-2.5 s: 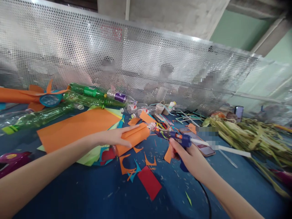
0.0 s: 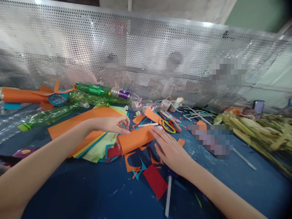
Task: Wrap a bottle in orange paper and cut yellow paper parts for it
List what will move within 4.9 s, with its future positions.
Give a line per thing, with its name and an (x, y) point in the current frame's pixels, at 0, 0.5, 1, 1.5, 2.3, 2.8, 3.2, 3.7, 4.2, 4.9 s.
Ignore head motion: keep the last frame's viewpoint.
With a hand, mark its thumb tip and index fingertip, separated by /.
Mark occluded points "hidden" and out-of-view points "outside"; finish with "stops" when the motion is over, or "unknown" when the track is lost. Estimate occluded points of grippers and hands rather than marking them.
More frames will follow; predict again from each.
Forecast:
clear bottle wrapped in orange paper: (137, 139) (139, 137) (152, 127) (157, 132) (151, 127) (149, 126) stops
dark blue hot glue gun: hidden (173, 171) (173, 171) (173, 171) (173, 171) (173, 164) (174, 142) (170, 143) (163, 147) (167, 146)
left hand: (129, 133)/(132, 127) (133, 144)/(139, 122) (152, 148)/(147, 124) (154, 160)/(152, 130) (138, 129)/(144, 123) unknown
right hand: (158, 143)/(150, 131) (160, 140)/(155, 128) (157, 138)/(152, 129) (159, 138)/(156, 131) (160, 141)/(160, 143) (185, 178)/(175, 164) (172, 153)/(169, 140) (163, 145)/(160, 160) (157, 151)/(156, 165) (159, 149)/(161, 163)

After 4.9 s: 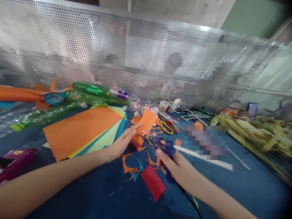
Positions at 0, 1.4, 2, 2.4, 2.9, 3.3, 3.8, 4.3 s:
clear bottle wrapped in orange paper: (145, 127) (143, 127) (146, 128) (148, 128) (147, 129) (149, 130) stops
dark blue hot glue gun: (164, 147) (177, 135) (174, 157) (177, 149) stops
right hand: (157, 149)/(158, 164) (169, 136)/(167, 152) (178, 162)/(178, 153) (152, 155)/(140, 141) (157, 149)/(149, 135) (159, 146)/(152, 132) (166, 140)/(161, 125) (169, 137)/(166, 123)

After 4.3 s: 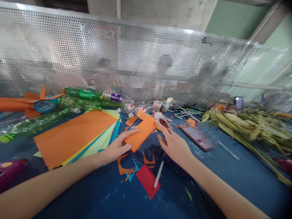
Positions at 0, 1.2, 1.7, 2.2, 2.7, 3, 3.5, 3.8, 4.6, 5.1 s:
clear bottle wrapped in orange paper: (141, 132) (141, 129) (141, 127) (145, 132) (142, 131) (144, 132) (141, 138) (143, 144) (147, 138) (148, 138)
left hand: (132, 146)/(139, 131) (134, 144)/(138, 129) (136, 145)/(137, 127) (140, 159)/(142, 136) (140, 157)/(140, 137) (140, 160)/(141, 140) (140, 155)/(140, 135) (139, 154)/(142, 138) (138, 162)/(142, 133) (140, 158)/(142, 132)
right hand: (161, 135)/(157, 122) (151, 147)/(142, 137) (149, 143)/(146, 134) (145, 150)/(148, 134) (143, 154)/(147, 133) (143, 154)/(147, 133) (142, 155)/(143, 135) (151, 142)/(150, 130) (156, 133)/(152, 128) (156, 133)/(152, 129)

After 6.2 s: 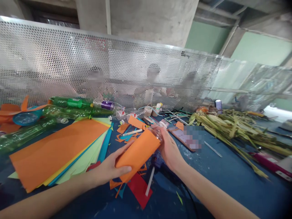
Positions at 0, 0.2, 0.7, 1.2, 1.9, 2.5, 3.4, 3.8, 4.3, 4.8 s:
clear bottle wrapped in orange paper: (139, 153) (138, 153) (139, 153) (138, 150) (139, 140) stops
left hand: (130, 167)/(132, 142) (130, 167)/(132, 142) (129, 165)/(131, 143) (131, 162)/(129, 138) (130, 158)/(128, 139) (130, 160)/(127, 141) (130, 159)/(128, 140) (129, 158)/(128, 140) (126, 154)/(127, 139) (129, 157)/(127, 137)
right hand: (162, 127)/(153, 126) (162, 128)/(153, 127) (161, 128)/(152, 127) (150, 135)/(151, 127) (143, 141)/(143, 132) (141, 145)/(141, 134) (152, 133)/(146, 133) (154, 131)/(148, 130) stops

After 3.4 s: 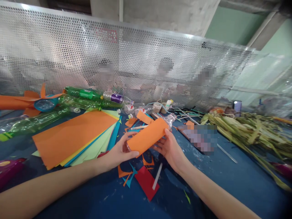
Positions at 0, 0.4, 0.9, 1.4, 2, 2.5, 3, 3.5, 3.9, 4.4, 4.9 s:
clear bottle wrapped in orange paper: (149, 136) (149, 136) (148, 136) (147, 135) (153, 132) (152, 133) (142, 134) (134, 127) (133, 130) (132, 132) (130, 137)
dark blue hot glue gun: (165, 157) (165, 157) (165, 157) (165, 157) (165, 157) (165, 157) (165, 157) (164, 154) (169, 152) stops
left hand: (140, 152)/(138, 134) (140, 152)/(138, 134) (137, 147)/(137, 132) (139, 150)/(137, 130) (138, 155)/(136, 129) (137, 151)/(137, 132) (134, 146)/(133, 128) (134, 143)/(132, 128) (137, 146)/(132, 128) (137, 151)/(134, 131) (132, 138)/(135, 133)
right hand: (163, 129)/(156, 129) (166, 128)/(159, 126) (166, 128)/(159, 126) (166, 128)/(159, 126) (170, 125)/(163, 125) (167, 126)/(161, 126) (156, 135)/(150, 132) (156, 184)/(160, 180) (160, 162)/(165, 166) (143, 155)/(143, 138) (142, 156)/(142, 138)

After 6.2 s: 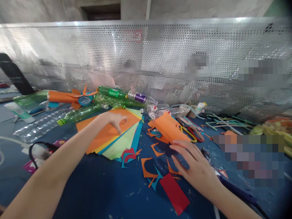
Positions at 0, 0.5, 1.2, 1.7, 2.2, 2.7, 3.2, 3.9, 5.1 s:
right hand: (176, 157)/(170, 147) (171, 165)/(163, 158) (170, 166)/(162, 160) (170, 166)/(162, 162) stops

